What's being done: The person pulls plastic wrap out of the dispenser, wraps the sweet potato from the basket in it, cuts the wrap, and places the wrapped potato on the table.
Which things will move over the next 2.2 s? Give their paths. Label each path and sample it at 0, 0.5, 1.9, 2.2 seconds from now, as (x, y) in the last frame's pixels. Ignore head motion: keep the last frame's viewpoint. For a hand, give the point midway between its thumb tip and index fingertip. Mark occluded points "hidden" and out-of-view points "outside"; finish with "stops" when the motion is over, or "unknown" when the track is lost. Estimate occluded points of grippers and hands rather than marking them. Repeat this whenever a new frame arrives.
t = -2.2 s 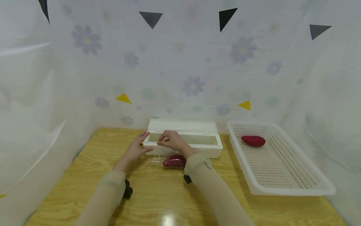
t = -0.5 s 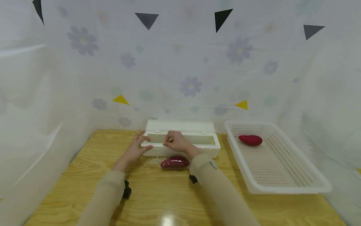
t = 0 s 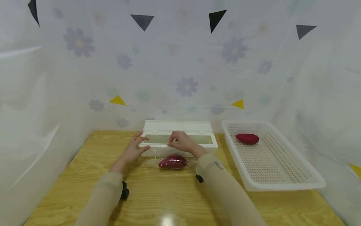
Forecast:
right hand: (170, 145) (176, 145) (191, 145) (195, 145)

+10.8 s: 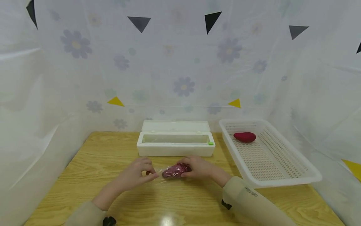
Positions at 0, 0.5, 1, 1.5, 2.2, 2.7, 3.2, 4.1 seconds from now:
purple sweet potato: (177, 170) (181, 173) (183, 175) (184, 174) (183, 174) (185, 177) stops
clear plastic wrap sheet: (173, 171) (180, 173) (183, 177) (184, 175) (183, 175) (185, 177) (178, 178) (176, 177)
left hand: (158, 179) (182, 174) (184, 176) (184, 175) (183, 176) (185, 179) (168, 173) (160, 167)
right hand: (180, 170) (184, 173) (188, 175) (188, 174) (189, 175) (188, 178) stops

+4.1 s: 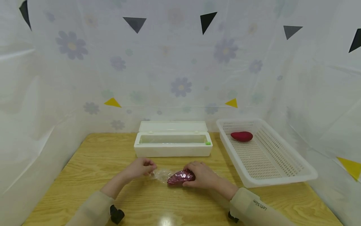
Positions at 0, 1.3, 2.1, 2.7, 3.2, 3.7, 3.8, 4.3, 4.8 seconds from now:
left hand: (158, 167) (170, 169) (170, 172) (177, 177) (179, 176) (179, 176) (179, 177) (179, 175) (180, 173)

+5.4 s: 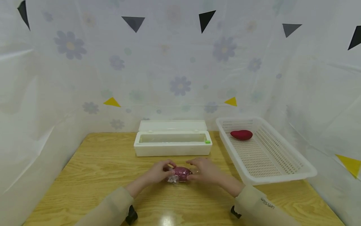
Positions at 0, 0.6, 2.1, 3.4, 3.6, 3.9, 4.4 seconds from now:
right hand: (188, 169) (203, 167) (200, 164) (184, 167) (184, 169) (184, 170) (186, 165)

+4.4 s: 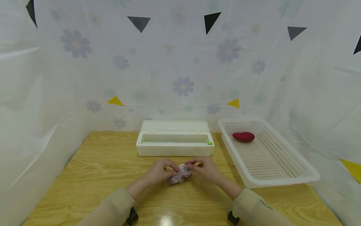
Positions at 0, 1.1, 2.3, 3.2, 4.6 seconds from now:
purple sweet potato: (180, 175) (180, 175) (181, 175) (179, 175) (144, 149)
clear plastic wrap sheet: (181, 173) (180, 174) (181, 174) (180, 177) (146, 149)
left hand: (180, 172) (180, 173) (180, 175) (179, 170) (146, 150)
right hand: (188, 166) (182, 172) (191, 171) (190, 172) (200, 144)

